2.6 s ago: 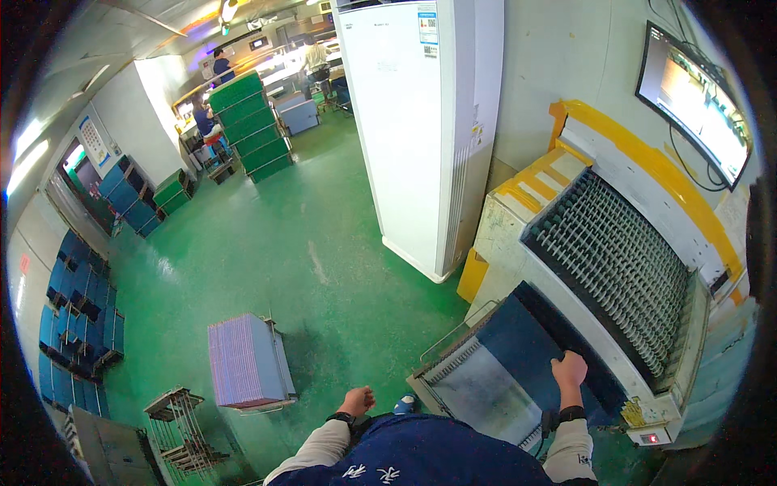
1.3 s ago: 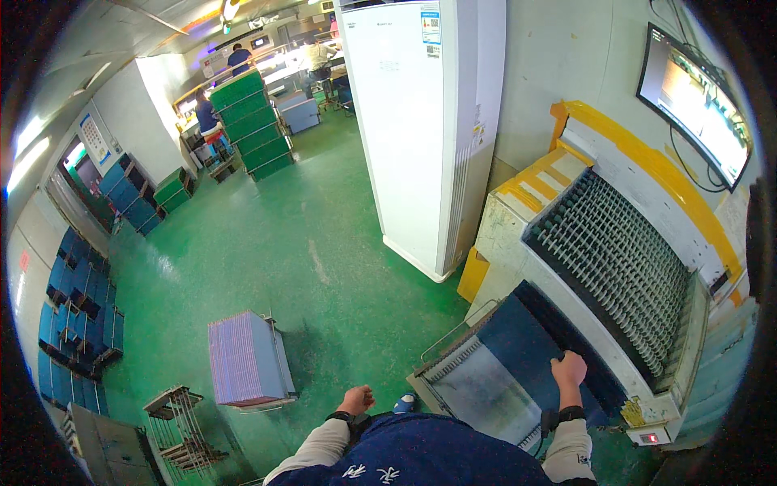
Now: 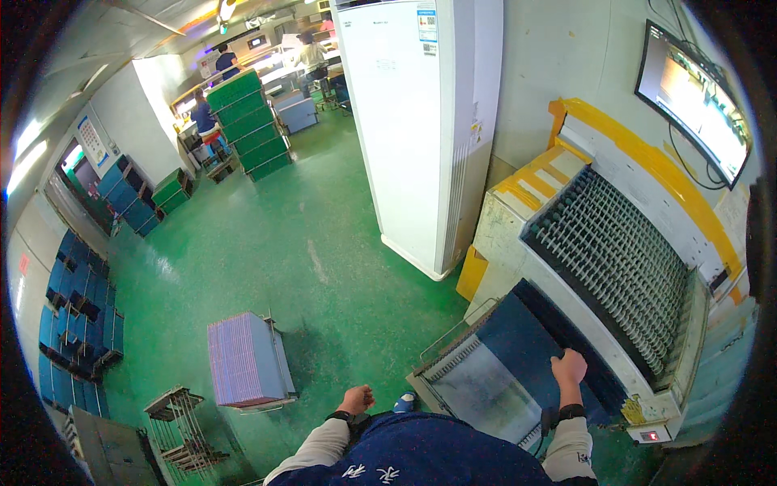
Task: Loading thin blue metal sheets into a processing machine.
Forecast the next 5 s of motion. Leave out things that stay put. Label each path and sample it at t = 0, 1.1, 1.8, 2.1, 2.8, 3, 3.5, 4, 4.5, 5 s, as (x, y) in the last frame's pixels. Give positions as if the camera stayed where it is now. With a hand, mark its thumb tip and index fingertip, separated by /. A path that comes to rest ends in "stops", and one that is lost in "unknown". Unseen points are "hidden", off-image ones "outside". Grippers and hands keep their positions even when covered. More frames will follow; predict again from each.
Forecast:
thin blue metal sheet: (534, 352) (545, 357) (637, 293) (640, 276) (647, 242) stops
thin blue metal sheet: hidden hidden (541, 356) (541, 356) (541, 356) (541, 356) (541, 356) (540, 354) (566, 342) (617, 292)
left hand: (369, 387)/(368, 391) (371, 385)/(371, 388) (376, 387)/(376, 390) (364, 390)/(365, 394) (352, 399)/(355, 404) (353, 400)/(355, 405) (359, 405)/(361, 409) (366, 400)/(368, 404) (365, 402)/(365, 406) (377, 392)/(379, 396)
right hand: (555, 361)/(567, 354) (557, 362)/(566, 359) (664, 342)/(663, 334) (641, 314)/(641, 314) (623, 277)/(628, 274) (613, 278)/(620, 274) (588, 310)/(592, 298) (552, 366)/(558, 357) (594, 347)/(603, 347) (658, 359)/(658, 352)

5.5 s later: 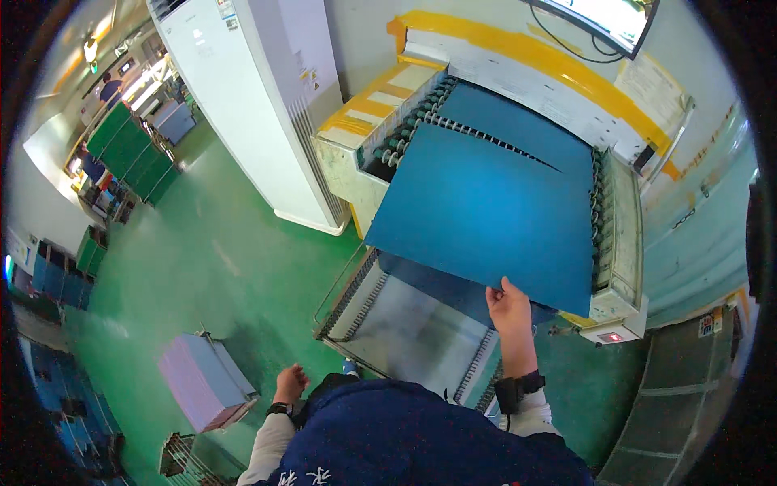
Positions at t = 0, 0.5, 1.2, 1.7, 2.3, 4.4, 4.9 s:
thin blue metal sheet: (492, 213) (496, 191) (498, 193) (511, 189) (506, 192) (504, 126) (504, 126)
right hand: (507, 278)/(508, 278) (505, 253)/(504, 254) (503, 254)/(501, 253) (502, 254)/(500, 255) (489, 254)/(481, 256) (463, 281)/(469, 279) (458, 284)/(466, 281)

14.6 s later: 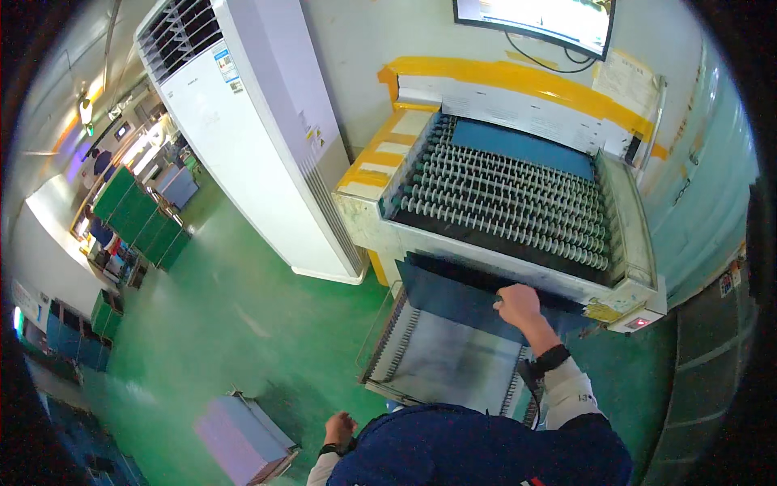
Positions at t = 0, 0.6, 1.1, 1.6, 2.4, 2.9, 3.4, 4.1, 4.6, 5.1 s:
thin blue metal sheet: (478, 304) (509, 207) (520, 199) (522, 188) (514, 179) stops
right hand: (499, 306)/(505, 300) (566, 257)/(566, 239) (524, 241)/(524, 241) (524, 233)/(520, 232) (498, 300)/(501, 291) (493, 303)/(499, 299) (497, 299)/(497, 292) stops

